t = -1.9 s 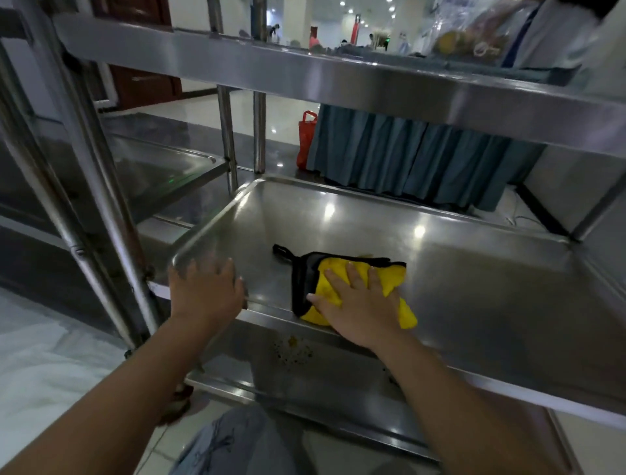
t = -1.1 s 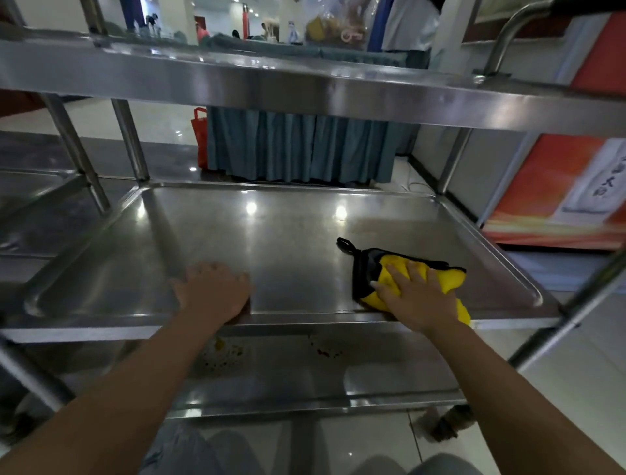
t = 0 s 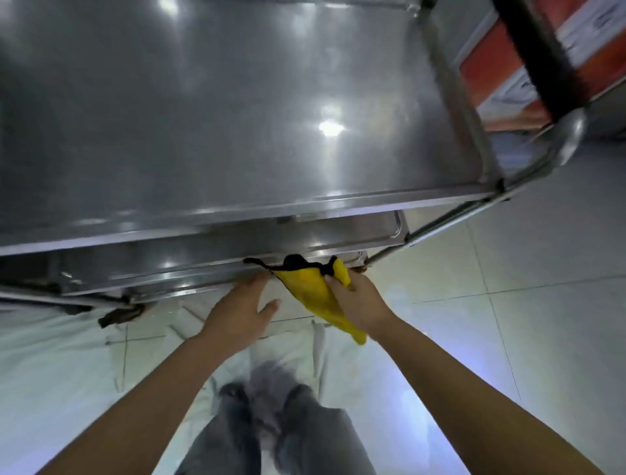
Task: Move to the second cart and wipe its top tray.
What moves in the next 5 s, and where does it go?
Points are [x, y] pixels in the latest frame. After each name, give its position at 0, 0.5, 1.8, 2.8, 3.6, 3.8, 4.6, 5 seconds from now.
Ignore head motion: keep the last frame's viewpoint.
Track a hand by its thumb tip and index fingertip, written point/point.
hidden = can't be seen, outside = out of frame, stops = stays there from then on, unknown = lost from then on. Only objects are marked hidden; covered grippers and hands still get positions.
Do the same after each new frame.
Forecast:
yellow cloth with black trim: [318, 292] outside outside outside outside outside outside [205, 64]
left hand: [279, 298]/[270, 267] outside outside outside outside outside outside [270, 53]/[280, 75]
right hand: [328, 276]/[323, 284] outside outside outside outside outside outside [198, 56]/[207, 65]

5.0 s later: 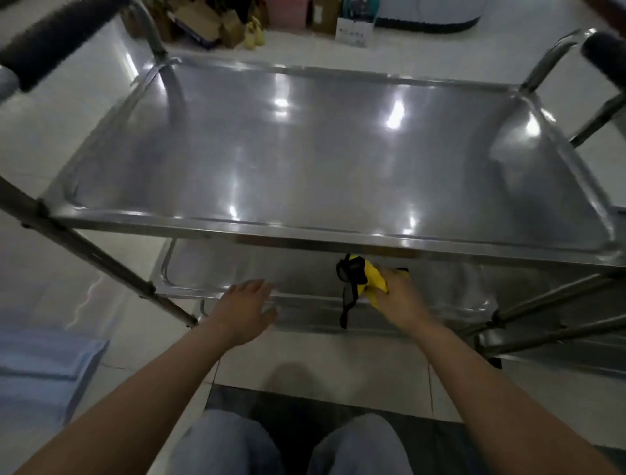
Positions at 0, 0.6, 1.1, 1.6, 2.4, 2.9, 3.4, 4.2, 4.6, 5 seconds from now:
yellow cloth with black trim: [367, 278] [369, 291] [316, 259] [413, 255] [331, 246] [247, 253] [233, 221] [248, 230] [281, 276] [371, 269]
left hand: [278, 306]/[273, 280] [294, 279]/[280, 263] [277, 272]/[269, 250] [281, 272]/[272, 252] [224, 271]/[207, 251] [223, 267]/[190, 248] [212, 267]/[187, 255] [207, 274]/[192, 260] [228, 275]/[230, 258] [227, 269]/[227, 254]
right hand: [374, 292]/[364, 282] [354, 299]/[351, 275] [292, 266]/[292, 246] [386, 245]/[404, 236] [306, 247]/[316, 225] [233, 266]/[227, 245] [217, 231]/[212, 217] [232, 237]/[230, 223] [261, 286]/[257, 267] [357, 272]/[359, 253]

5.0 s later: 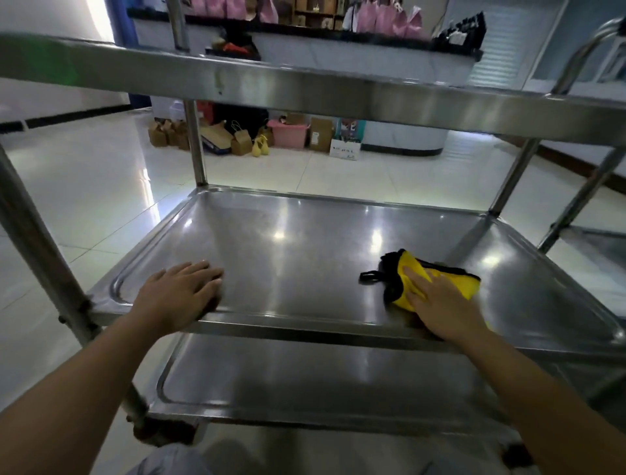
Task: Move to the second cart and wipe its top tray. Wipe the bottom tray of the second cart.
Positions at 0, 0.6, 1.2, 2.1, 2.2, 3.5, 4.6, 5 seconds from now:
yellow cloth with black trim: [428, 284] [453, 292] [460, 299] [389, 411] [381, 397] [300, 374] [345, 339] [298, 345]
left hand: [217, 278]/[219, 267] [358, 288]/[346, 298] [366, 277]/[349, 292] [317, 399]/[314, 373] [304, 391]/[299, 367] [254, 428]/[261, 369] [255, 382]/[211, 352] [267, 393]/[216, 364]
right hand: [408, 289]/[406, 264] [430, 295]/[425, 272] [445, 307]/[431, 281] [403, 438]/[369, 415] [389, 420]/[359, 396] [286, 397]/[282, 370] [340, 355]/[338, 333] [277, 350]/[282, 334]

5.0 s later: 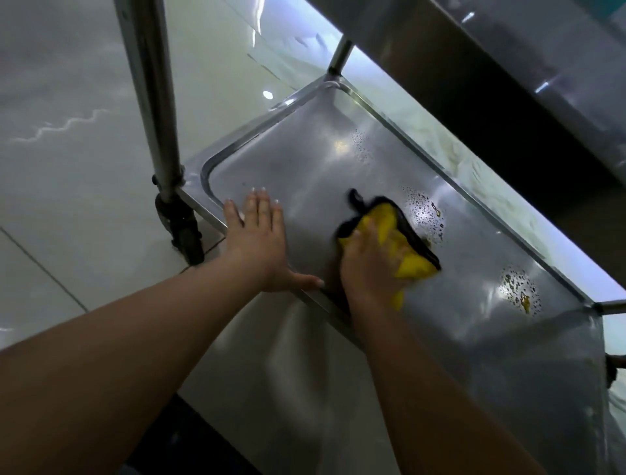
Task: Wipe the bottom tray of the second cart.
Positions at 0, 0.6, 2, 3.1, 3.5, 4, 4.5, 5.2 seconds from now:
yellow cloth with black trim: [387, 245] [306, 201] [348, 192] [482, 324] [555, 389] [472, 298] [594, 392] [468, 324]
left hand: [323, 278]/[274, 195] [283, 241]/[221, 161] [326, 257]/[297, 191] [402, 309]/[373, 238] [446, 335]/[410, 261] [456, 346]/[411, 260] [457, 346]/[412, 262] [416, 331]/[398, 271]
right hand: [358, 232]/[373, 217] [280, 228]/[271, 193] [313, 197]/[322, 169] [453, 334]/[465, 303] [519, 374]/[541, 355] [444, 301]/[451, 273] [571, 392]/[588, 372] [446, 339]/[448, 302]

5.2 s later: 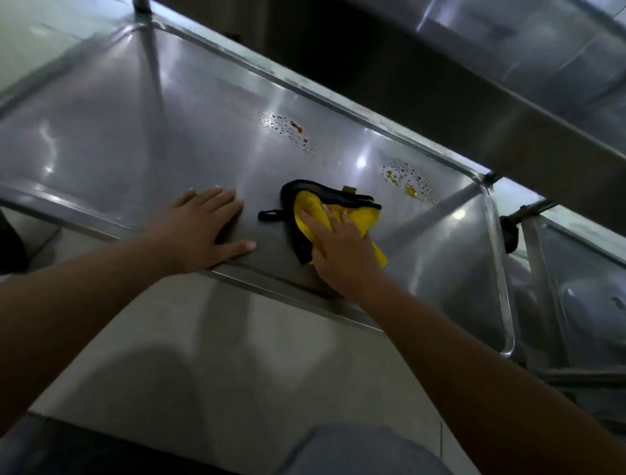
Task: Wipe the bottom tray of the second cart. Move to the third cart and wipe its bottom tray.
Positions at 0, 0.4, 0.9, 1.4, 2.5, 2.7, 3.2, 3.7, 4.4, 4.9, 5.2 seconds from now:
yellow cloth with black trim: [331, 223] [247, 257] hidden hidden hidden hidden hidden outside outside outside outside
left hand: [255, 244]/[240, 195] [110, 307]/[101, 251] unknown
right hand: [314, 247]/[305, 209] [265, 277]/[232, 236] unknown

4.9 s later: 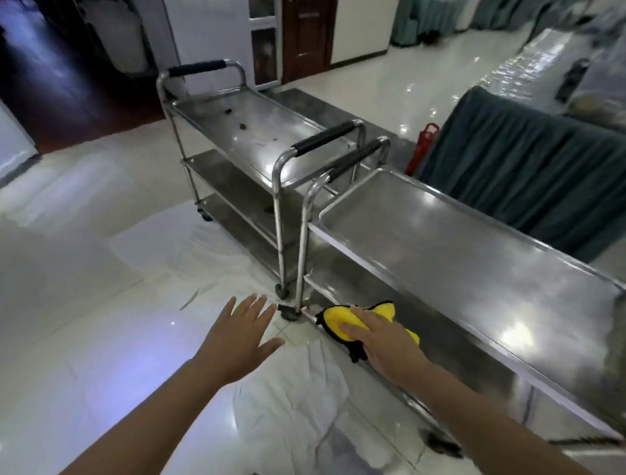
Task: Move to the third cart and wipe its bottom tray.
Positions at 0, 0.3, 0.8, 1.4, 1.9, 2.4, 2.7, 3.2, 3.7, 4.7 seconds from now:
yellow cloth with black trim: [360, 326] [382, 329] [361, 332] [359, 344] [358, 345] [344, 326] [341, 321] [341, 306] [336, 296] [342, 320]
left hand: [283, 338]/[278, 296] [314, 318]/[315, 290] [320, 318]/[321, 302] [327, 327]/[328, 312] [327, 326]/[321, 304] [323, 332]/[321, 305] [324, 329]/[320, 303] [327, 325]/[320, 303] stops
right hand: [370, 342]/[337, 319] [385, 341]/[362, 315] [364, 341]/[352, 324] [361, 350]/[357, 338] [347, 349]/[349, 339] [336, 332]/[337, 320] [333, 323]/[332, 313] [332, 309]/[334, 299] [325, 299]/[327, 290] [334, 326]/[335, 314]

